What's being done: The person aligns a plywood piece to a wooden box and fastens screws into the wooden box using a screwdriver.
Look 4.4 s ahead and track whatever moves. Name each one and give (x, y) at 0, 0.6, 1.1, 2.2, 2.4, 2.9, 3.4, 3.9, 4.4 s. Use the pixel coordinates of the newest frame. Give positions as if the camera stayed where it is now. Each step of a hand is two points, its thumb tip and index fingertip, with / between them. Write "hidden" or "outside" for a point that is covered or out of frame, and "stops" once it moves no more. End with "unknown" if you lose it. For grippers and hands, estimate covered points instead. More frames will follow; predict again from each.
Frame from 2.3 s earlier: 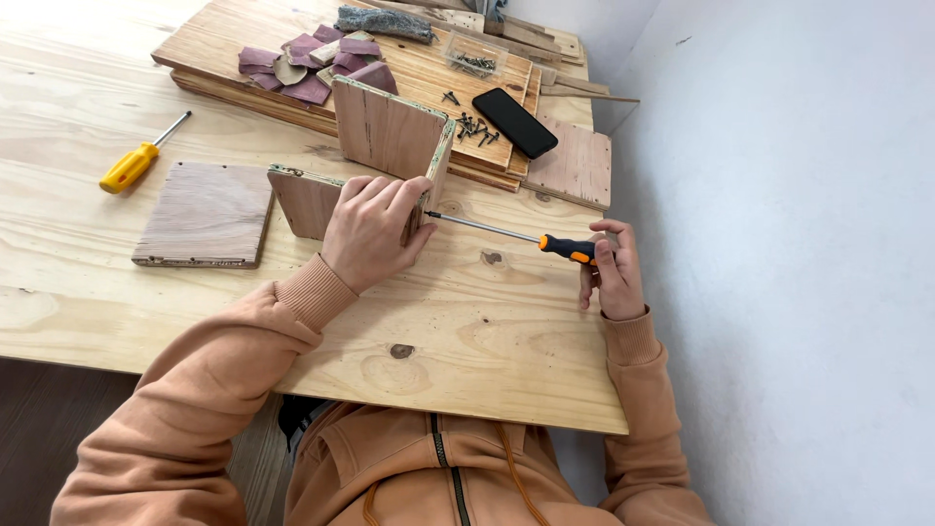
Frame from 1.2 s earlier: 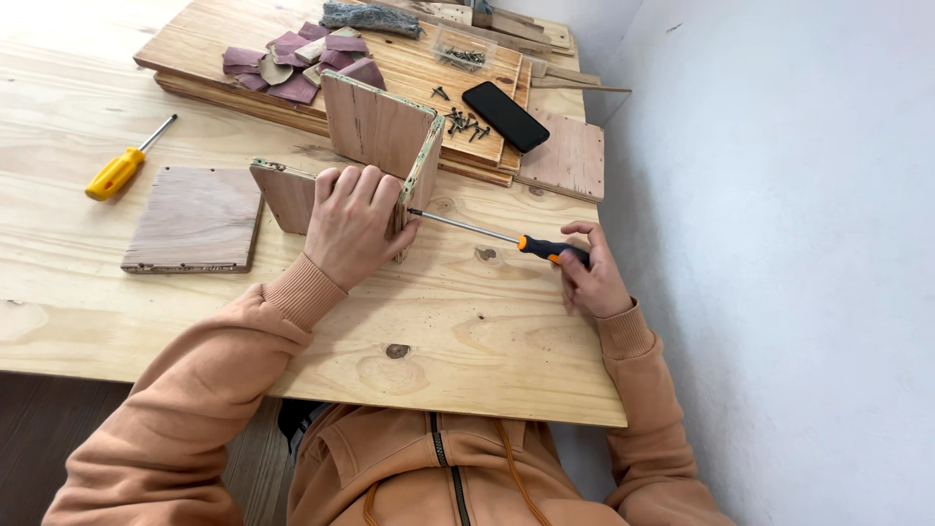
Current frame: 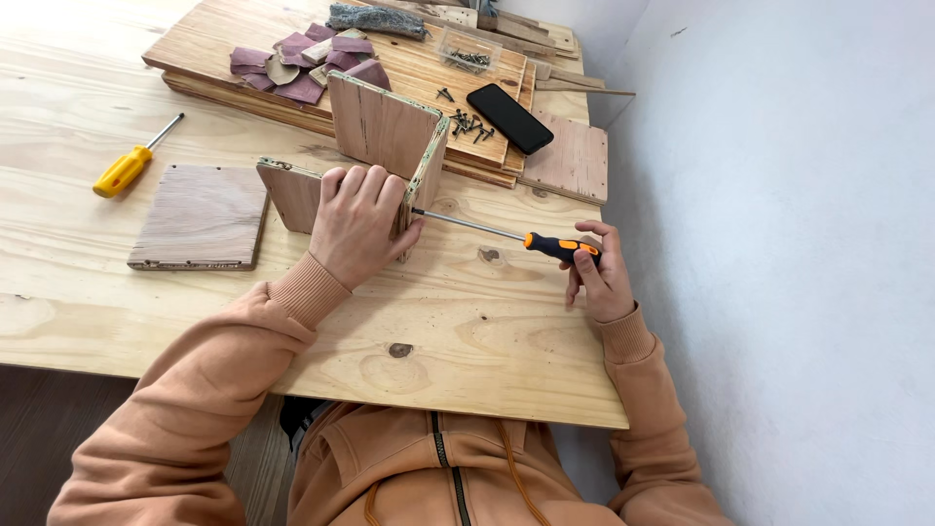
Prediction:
black and orange screwdriver: (530, 241) (531, 239) (530, 243) (545, 239) (546, 238) (558, 201) stops
partly assembled wooden box: (373, 159) (373, 158) (372, 160) (386, 189) (379, 192) (382, 191) (399, 176) (407, 175) (384, 157)
left hand: (418, 223)/(394, 198) (413, 232)/(393, 202) (412, 233)/(392, 202) (361, 245)/(349, 220) (336, 210)/(326, 176) (337, 159)/(291, 128) (335, 203)/(329, 169) (368, 241)/(371, 245) (253, 191)/(182, 159)
right hand: (582, 250)/(582, 230) (570, 263)/(579, 227) (569, 262)/(582, 235) (563, 258)/(576, 254) (561, 242)/(572, 231) (431, 176)/(435, 172) (443, 225)/(460, 162) (487, 239)/(463, 158) (430, 209)/(459, 193)

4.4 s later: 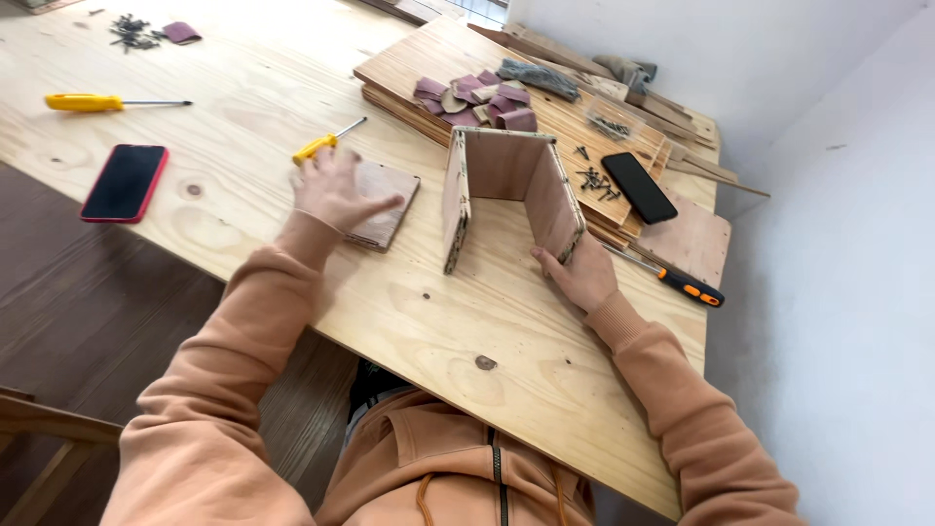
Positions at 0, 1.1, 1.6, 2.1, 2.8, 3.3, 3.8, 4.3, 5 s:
partly assembled wooden box: (510, 190) (513, 179) (513, 197) (477, 211) (472, 210) (467, 205) (484, 223) (474, 186) (480, 193)
square plywood piece: (365, 203) (539, 269) (546, 278) (552, 287) (537, 287) (512, 270) (524, 290) (566, 250) (540, 231)
left hand: (399, 189)/(356, 150) (509, 273)/(546, 257) (479, 254)/(491, 236) (529, 195)/(549, 155) (523, 192)/(531, 175) (523, 192)/(525, 179) (540, 203)/(554, 194) (505, 188)/(533, 176) (517, 223)/(551, 203)
right hand: (536, 246)/(566, 240) (579, 262)/(583, 234) (602, 253)/(590, 241) (612, 240)/(597, 240) (510, 326)/(573, 214) (513, 281)/(559, 227) (488, 310)/(515, 241) (535, 276)/(594, 197) (499, 278)/(579, 184)

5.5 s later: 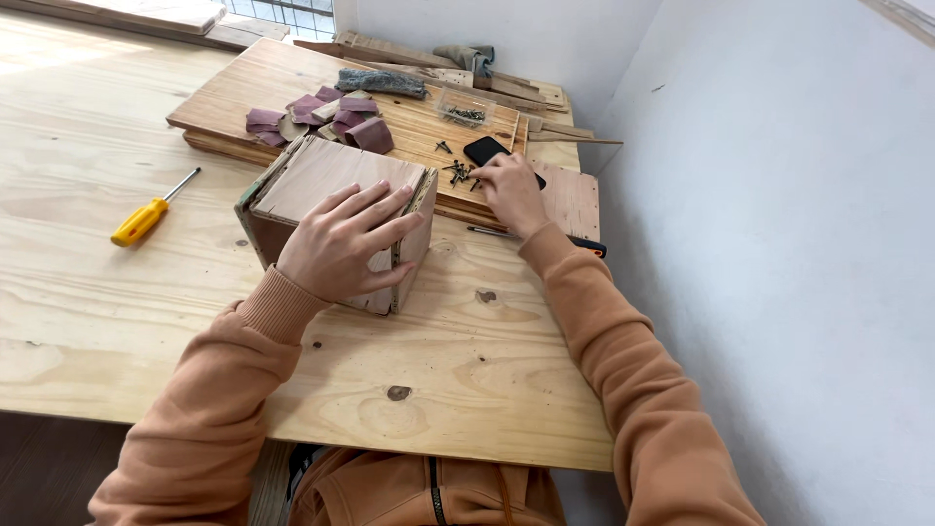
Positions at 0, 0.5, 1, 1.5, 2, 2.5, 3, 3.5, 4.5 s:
black and orange screwdriver: (561, 240) (561, 240) (561, 240) (561, 240) (561, 240) (549, 249) (550, 245) (537, 255) (543, 241)
square plywood piece: (416, 241) (412, 241) (412, 238) (423, 243) (420, 248) (407, 246) (475, 295) (475, 295) (454, 228)
small dark screw: hidden (474, 171) (439, 203) (428, 208) (435, 211) hidden hidden hidden hidden
left hand: (415, 263)/(423, 217) (419, 260)/(426, 209) (420, 256)/(422, 206) (419, 259)/(424, 211) (416, 259)/(422, 210) (415, 256)/(417, 199) (406, 281)/(429, 207) (407, 279)/(438, 188) (452, 261)/(447, 248)
right hand: (485, 175)/(470, 178) (472, 169)/(477, 175) (443, 208)/(440, 197) (434, 214)/(434, 199) (450, 212)/(451, 191) (569, 266)/(569, 245) (566, 263)/(559, 242) (552, 281)/(549, 260) (457, 250)/(458, 171)

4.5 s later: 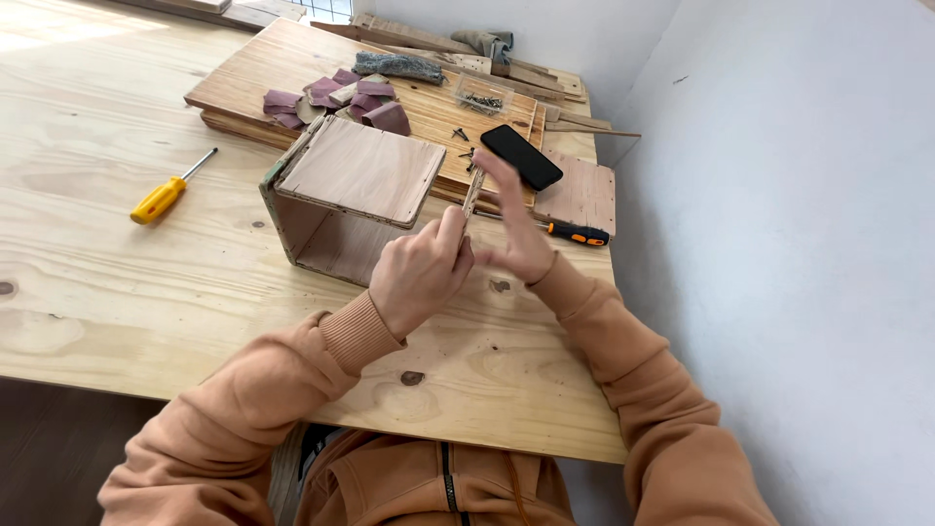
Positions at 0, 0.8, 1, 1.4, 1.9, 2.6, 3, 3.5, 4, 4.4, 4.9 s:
black and orange screwdriver: (551, 228) (551, 228) (551, 228) (551, 228) (551, 228) (551, 228) (551, 228) (549, 243) (570, 235) (559, 243) (567, 237)
square plywood piece: (469, 212) (448, 236) stops
left hand: (463, 248)/(458, 234) (440, 167)/(447, 151) (442, 165)/(448, 151) (441, 166)/(446, 149) (437, 165)/(439, 148) (451, 171)/(449, 158) (467, 204)/(460, 154) (464, 208)/(455, 162) (468, 223)/(454, 160) (469, 228)/(455, 160) (470, 221)/(455, 162)
right hand: (469, 236)/(473, 156) (407, 267)/(457, 155) (408, 267)/(458, 153) (410, 266)/(459, 154) (410, 266)/(457, 153) (404, 268)/(457, 157) (442, 271)/(480, 154) (569, 261)/(571, 245) (591, 249)/(597, 231) (580, 253)/(584, 236) (586, 248)/(590, 232)

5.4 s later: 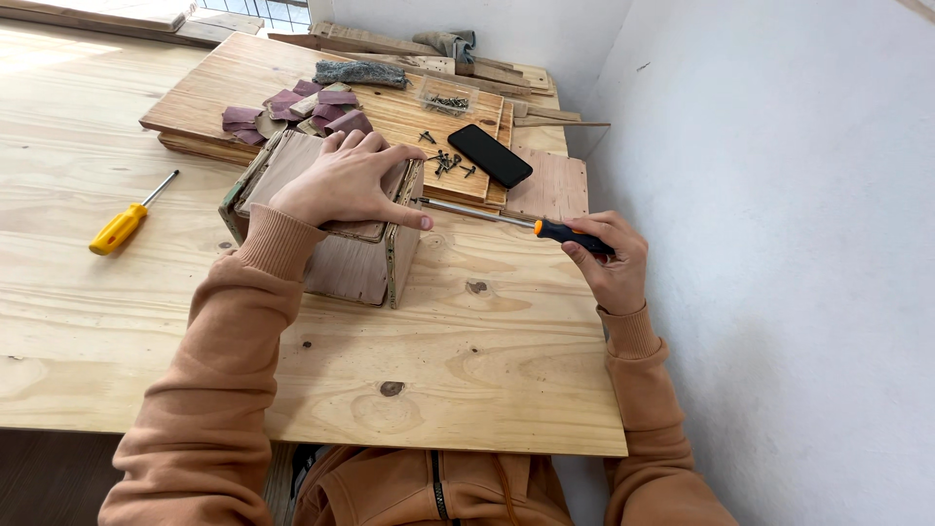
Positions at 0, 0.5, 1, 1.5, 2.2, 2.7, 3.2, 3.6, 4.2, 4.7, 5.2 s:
black and orange screwdriver: (539, 226) (537, 233) (535, 221) (529, 233) (529, 222) (526, 227) (523, 220) (524, 223) (519, 223) (519, 221) (523, 235)
left hand: (437, 229)/(420, 159) (436, 229)/(418, 160) (436, 226)/(417, 158) (432, 226)/(415, 158) (426, 229)/(421, 165) (418, 236)/(419, 166) (414, 234)/(416, 163) (414, 234)/(415, 161) (414, 234)/(415, 162) (415, 233)/(416, 161) (422, 223)/(410, 170)
right hand: (561, 238)/(565, 221) (561, 240)/(565, 224) (585, 235)/(601, 217) (594, 230)/(605, 203) (584, 229)/(599, 203) (593, 225)/(595, 203) (590, 220)/(594, 200) (589, 224)/(594, 201) (570, 242)/(590, 204) (571, 236)/(587, 204) (584, 230)/(569, 238)

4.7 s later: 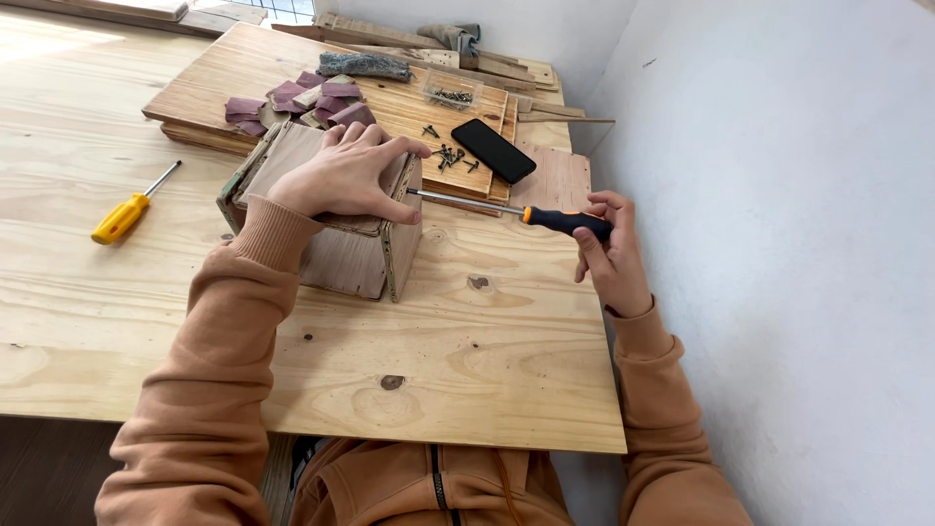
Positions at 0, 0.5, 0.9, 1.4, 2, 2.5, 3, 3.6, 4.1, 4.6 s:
black and orange screwdriver: (527, 215) (529, 230) (490, 248) (468, 234) (468, 234) (468, 234) (468, 234) (468, 234) (495, 243) (433, 279)
small dark screw: hidden hidden hidden (466, 161) (465, 164) (408, 217) (399, 227) stops
left hand: (420, 228)/(422, 156) (427, 217)/(416, 165) (374, 224)/(406, 209) (375, 220)/(396, 209) (375, 221)/(392, 208) (375, 221)/(392, 205) (376, 222)/(394, 206) (365, 230)/(395, 207) (402, 226)/(402, 220) (395, 226)/(399, 221)
right hand: (576, 233)/(592, 201) (589, 228)/(573, 236) (531, 250)/(538, 242) (468, 168)/(469, 163) (467, 166)/(472, 166) (417, 221)/(414, 216) (409, 228)/(402, 227) (475, 229)/(469, 218) (538, 246)/(541, 230) (539, 259)/(539, 239)

